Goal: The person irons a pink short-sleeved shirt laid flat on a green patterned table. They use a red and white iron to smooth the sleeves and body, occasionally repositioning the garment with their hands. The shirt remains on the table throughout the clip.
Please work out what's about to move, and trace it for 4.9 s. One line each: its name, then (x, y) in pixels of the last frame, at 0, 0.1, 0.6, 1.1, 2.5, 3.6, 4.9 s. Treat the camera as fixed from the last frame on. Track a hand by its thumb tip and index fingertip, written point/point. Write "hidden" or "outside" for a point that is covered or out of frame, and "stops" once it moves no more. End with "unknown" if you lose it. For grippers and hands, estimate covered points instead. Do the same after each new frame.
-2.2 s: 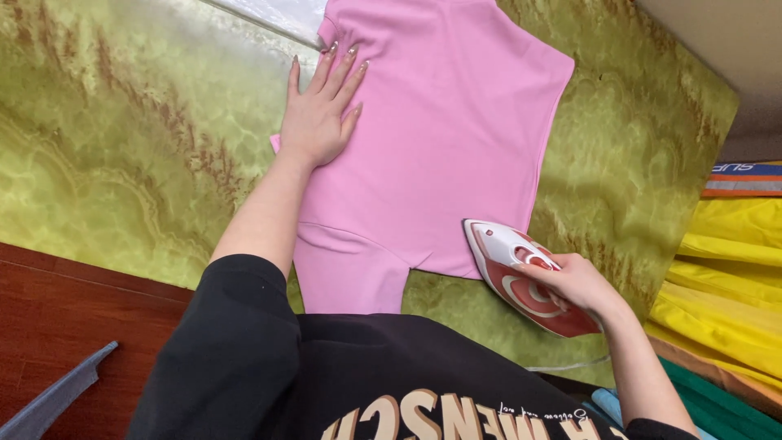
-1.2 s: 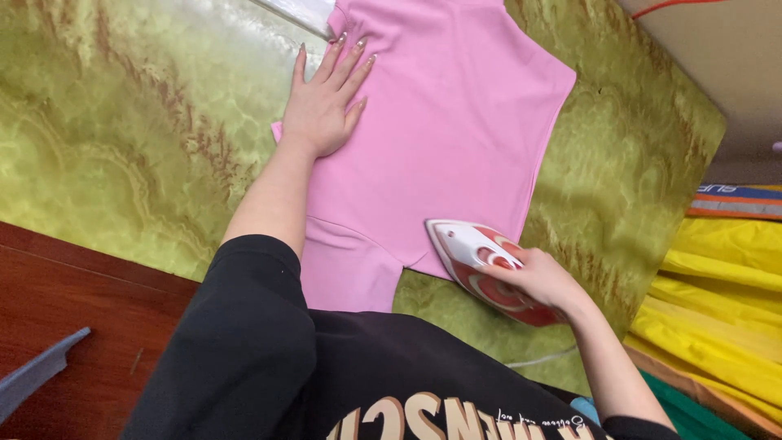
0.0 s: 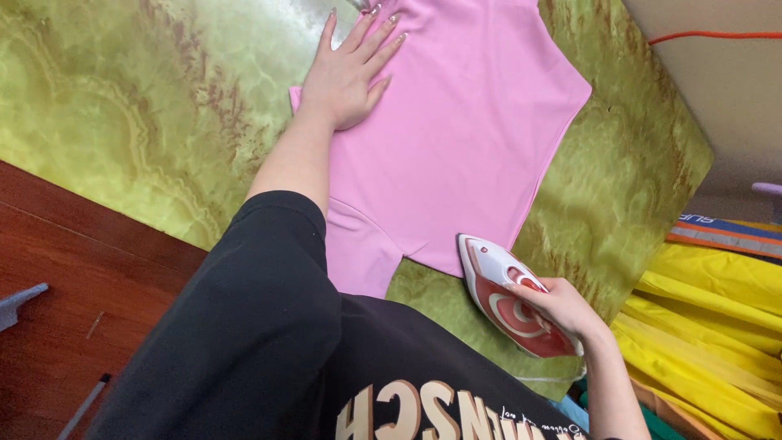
red and white iron: (516, 297) (522, 300) (405, 210) (520, 295) (542, 237) (552, 188) (513, 113)
right hand: (508, 284)/(519, 306) (514, 283)/(531, 307) (381, 216)/(438, 214) (515, 280)/(543, 311) (532, 215)/(558, 245) (546, 158)/(563, 205) (498, 80)/(522, 114)

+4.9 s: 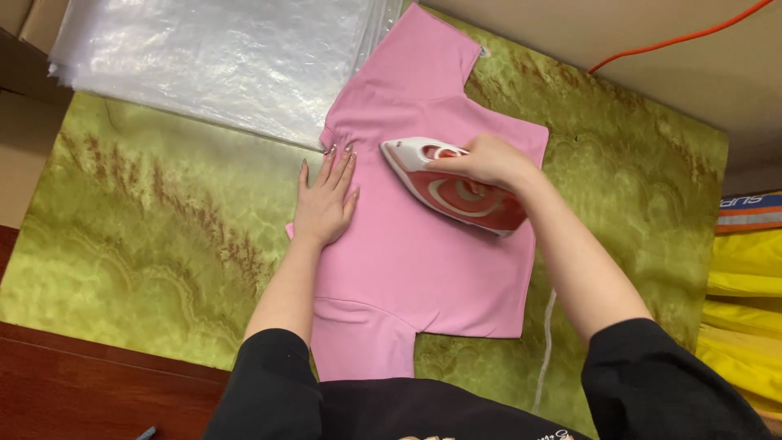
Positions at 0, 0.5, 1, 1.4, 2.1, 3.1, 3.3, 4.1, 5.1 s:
red and white iron: (455, 186) (537, 205) (507, 183) (493, 176) (509, 168) (560, 179) (474, 150) (583, 186) (559, 164)
left hand: (358, 190)/(355, 157) (357, 191)/(355, 157) (368, 150)/(373, 118) (365, 138)/(368, 110) (365, 138)/(367, 110) (361, 137)/(363, 105) stops
right hand: (430, 167)/(465, 182) (518, 176)/(552, 206) (487, 161)/(523, 186) (472, 150)/(507, 173) (487, 152)/(514, 168) (539, 154)/(585, 181) (437, 139)/(477, 152) (565, 161)/(595, 187) (548, 135)/(572, 163)

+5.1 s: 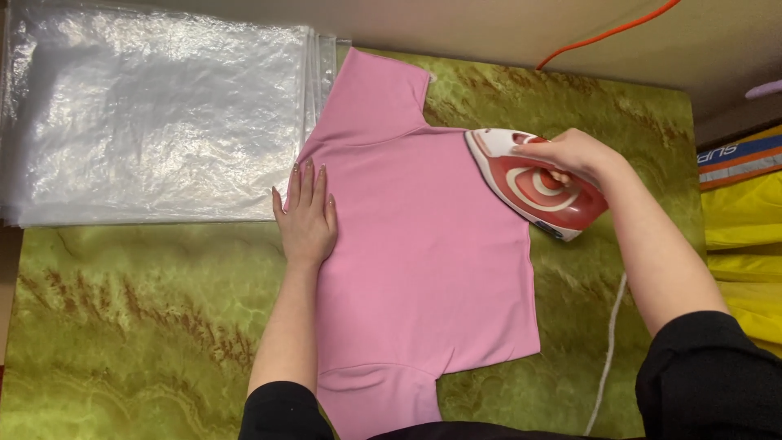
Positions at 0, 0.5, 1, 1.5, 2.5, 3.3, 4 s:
red and white iron: (535, 181) (544, 172) (447, 173) (585, 196) (487, 171) (501, 170) (521, 175)
right hand: (517, 155)/(548, 177) (520, 145)/(562, 168) (419, 160)/(455, 168) (567, 166)/(597, 192) (460, 155)/(497, 166) (479, 156)/(514, 169) (499, 153)/(534, 168)

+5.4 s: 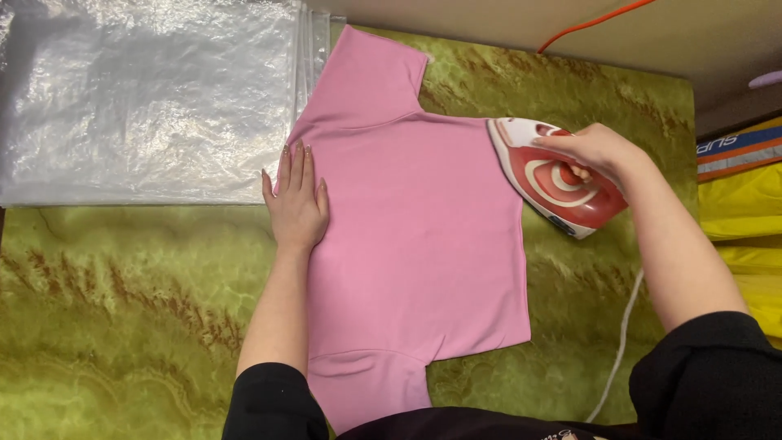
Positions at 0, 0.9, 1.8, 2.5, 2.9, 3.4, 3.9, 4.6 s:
red and white iron: (555, 175) (430, 186) (458, 222) (574, 245) (495, 227) (475, 251) (569, 268) (486, 283)
right hand: (537, 146)/(571, 171) (392, 180)/(432, 177) (426, 230)/(457, 221) (555, 229)/(587, 249) (472, 227)/(505, 239) (442, 259)/(465, 249) (543, 262)/(577, 276) (465, 290)/(480, 261)

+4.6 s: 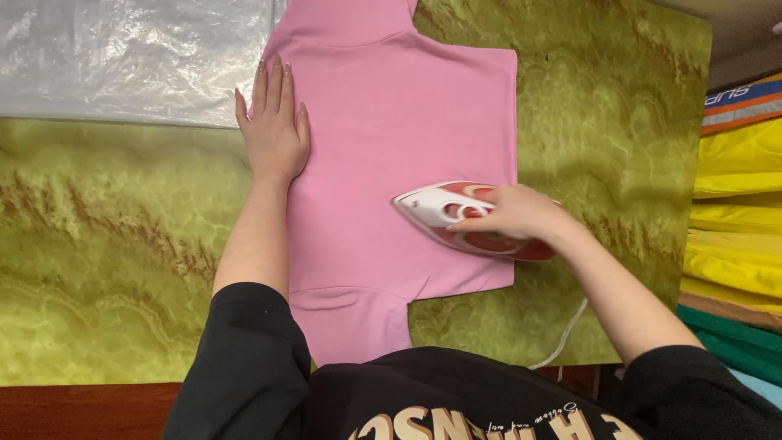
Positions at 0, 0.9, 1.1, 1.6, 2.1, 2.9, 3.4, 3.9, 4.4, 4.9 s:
red and white iron: (472, 220) (434, 273) (495, 281) (533, 294) (517, 305) (453, 302) (584, 290) (482, 277) (539, 273) (528, 276)
left hand: (301, 106)/(288, 65) (344, 186)/(322, 153) (343, 187)/(323, 153) (350, 202)/(310, 176) (350, 239)/(313, 214) stops
right hand: (449, 224)/(468, 199) (405, 303)/(428, 268) (466, 299)/(485, 266) (499, 311)/(517, 273) (487, 333)/(499, 292) (424, 342)/(439, 293) (569, 282)/(588, 285) (453, 306)/(465, 262) (518, 282)/(532, 260) (498, 295)/(512, 261)

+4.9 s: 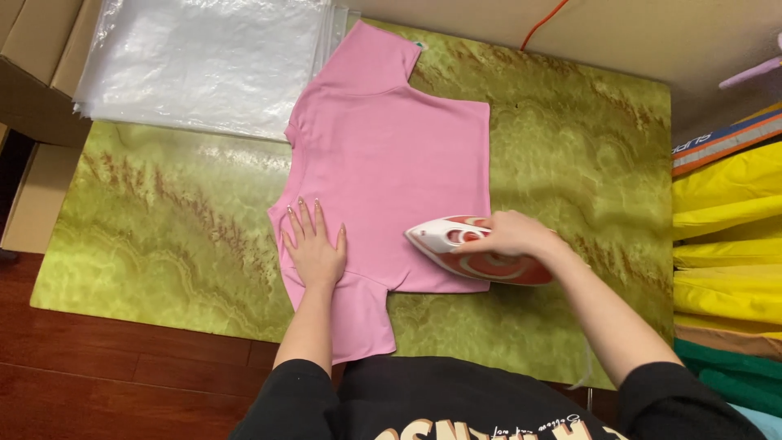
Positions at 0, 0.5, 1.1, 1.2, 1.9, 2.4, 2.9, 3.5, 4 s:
red and white iron: (479, 249) (465, 255) (506, 248) (472, 237) (504, 258) (474, 243) (475, 256) (555, 186) (566, 178)
right hand: (448, 256)/(471, 243) (432, 265)/(453, 242) (479, 250)/(503, 245) (441, 245)/(463, 231) (480, 259)/(501, 251) (446, 251)/(466, 237) (446, 268)/(467, 253) (569, 191)/(576, 210) (576, 190)/(574, 207)

